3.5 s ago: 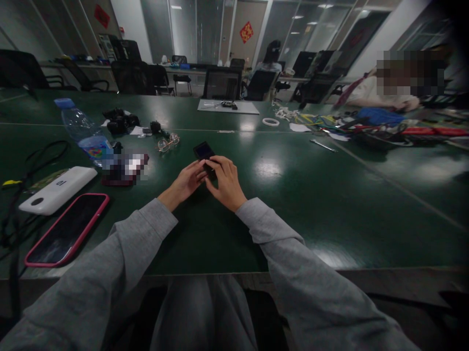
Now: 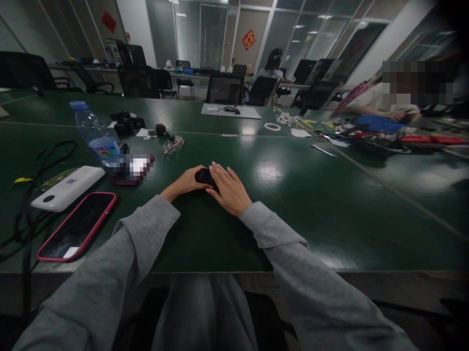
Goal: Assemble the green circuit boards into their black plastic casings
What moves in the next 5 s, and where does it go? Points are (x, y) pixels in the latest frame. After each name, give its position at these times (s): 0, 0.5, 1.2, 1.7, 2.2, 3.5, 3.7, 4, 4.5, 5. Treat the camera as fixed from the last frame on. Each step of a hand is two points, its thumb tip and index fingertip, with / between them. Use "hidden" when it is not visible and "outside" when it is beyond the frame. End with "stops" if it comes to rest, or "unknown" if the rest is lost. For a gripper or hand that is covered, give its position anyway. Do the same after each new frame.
black plastic casing: (207, 176) (213, 174) (226, 158) (231, 166) (228, 170) (224, 168) stops
green circuit board with small screen: hidden hidden (211, 177) (211, 177) (199, 176) (207, 176) stops
left hand: (211, 187)/(209, 175) (212, 184)/(209, 174) (212, 184)/(209, 159) (205, 184)/(208, 163) (195, 172)/(198, 161) (200, 179)/(202, 166) stops
right hand: (207, 189)/(208, 165) (216, 178)/(224, 151) (230, 167)/(235, 149) (231, 171)/(235, 163) (228, 175)/(233, 166) (226, 177)/(230, 163) (227, 177)/(230, 164) (226, 179)/(229, 165) (224, 180)/(227, 167) (235, 168)/(234, 170)

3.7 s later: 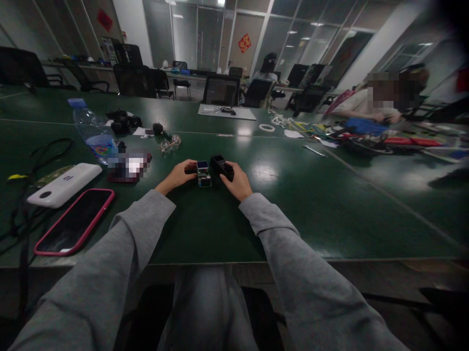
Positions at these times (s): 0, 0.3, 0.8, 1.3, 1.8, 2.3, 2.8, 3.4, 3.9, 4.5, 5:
black plastic casing: (221, 167) (221, 166) (220, 167) (221, 168) (222, 167) (227, 166) (224, 166) (223, 167) (230, 167) stops
green circuit board with small screen: (204, 175) (205, 174) (205, 174) (205, 173) (205, 174) (205, 173) (205, 173) (205, 173) (208, 173) (220, 168) (295, 187)
left hand: (198, 176)/(199, 165) (199, 176)/(200, 164) (200, 176)/(200, 164) (199, 175)/(199, 163) (199, 175)/(198, 163) (199, 175)/(199, 163) (199, 176)/(199, 163) (200, 176)/(200, 163) (203, 173)/(204, 160) (209, 171)/(207, 158) (204, 168)/(205, 162)
right hand: (223, 175)/(226, 162) (222, 176)/(225, 163) (220, 177)/(223, 164) (230, 166)/(230, 168) (231, 166)/(230, 166) (225, 170)/(233, 162) (235, 162)/(235, 165) (225, 169)/(230, 164) (242, 159)/(241, 165) (222, 175)/(226, 165) unknown

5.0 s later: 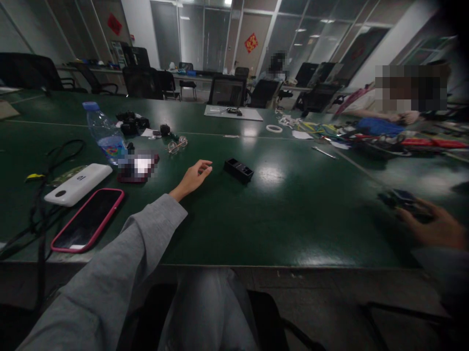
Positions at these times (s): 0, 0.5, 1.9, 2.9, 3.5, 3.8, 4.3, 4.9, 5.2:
black plastic casing: (239, 171) (239, 171) (345, 184) (216, 174) (221, 178) (224, 181) (223, 178) (219, 172) (224, 176)
green circuit board with small screen: (306, 190) (429, 222) hidden hidden hidden hidden hidden hidden (217, 187)
left hand: (211, 169)/(211, 164) (210, 169)/(212, 166) (210, 169)/(213, 167) (211, 166)/(207, 176) (203, 161)/(206, 164) (209, 165)/(209, 169) (216, 173)/(215, 175) (219, 177)/(214, 166) (222, 182)/(218, 163)

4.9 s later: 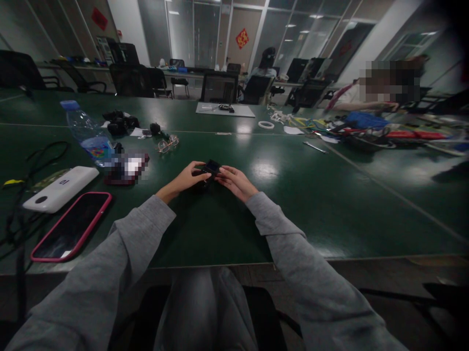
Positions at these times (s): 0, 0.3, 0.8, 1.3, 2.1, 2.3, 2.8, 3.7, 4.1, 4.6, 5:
left hand: (210, 175)/(206, 164) (213, 181)/(209, 162) (214, 179)/(211, 165) (210, 174)/(207, 163) (211, 174)/(207, 164) (211, 175)/(208, 164) (211, 175)/(207, 163) (213, 175)/(207, 164) (214, 174)/(208, 175) (215, 175)/(212, 173) (214, 174)/(212, 174)

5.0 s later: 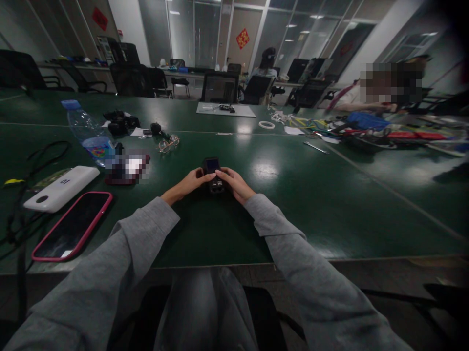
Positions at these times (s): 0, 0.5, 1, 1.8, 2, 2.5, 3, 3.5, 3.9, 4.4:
green circuit board with small screen: (216, 184) (214, 184) (215, 185) hidden hidden hidden hidden (213, 170) (212, 173) (212, 175)
left hand: (214, 175)/(212, 174) (213, 174)/(205, 179) (213, 176)/(206, 178) (212, 170)/(209, 173) (210, 168)/(211, 170) (213, 172)/(210, 169) (212, 172)/(208, 170) (206, 178)/(206, 166) stops
right hand: (216, 171)/(215, 170) (216, 172)/(214, 169) (216, 173)/(214, 168) (213, 179)/(216, 164) (212, 180)/(215, 165) (212, 179)/(217, 163) (213, 181)/(215, 162) stops

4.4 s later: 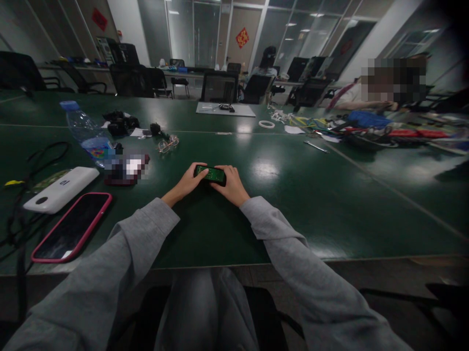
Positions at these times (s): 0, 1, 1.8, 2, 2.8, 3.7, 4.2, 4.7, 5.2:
right hand: (213, 184)/(214, 169) (210, 185)/(213, 171) (210, 186)/(213, 171) (209, 186)/(213, 171) (214, 174)/(215, 171) stops

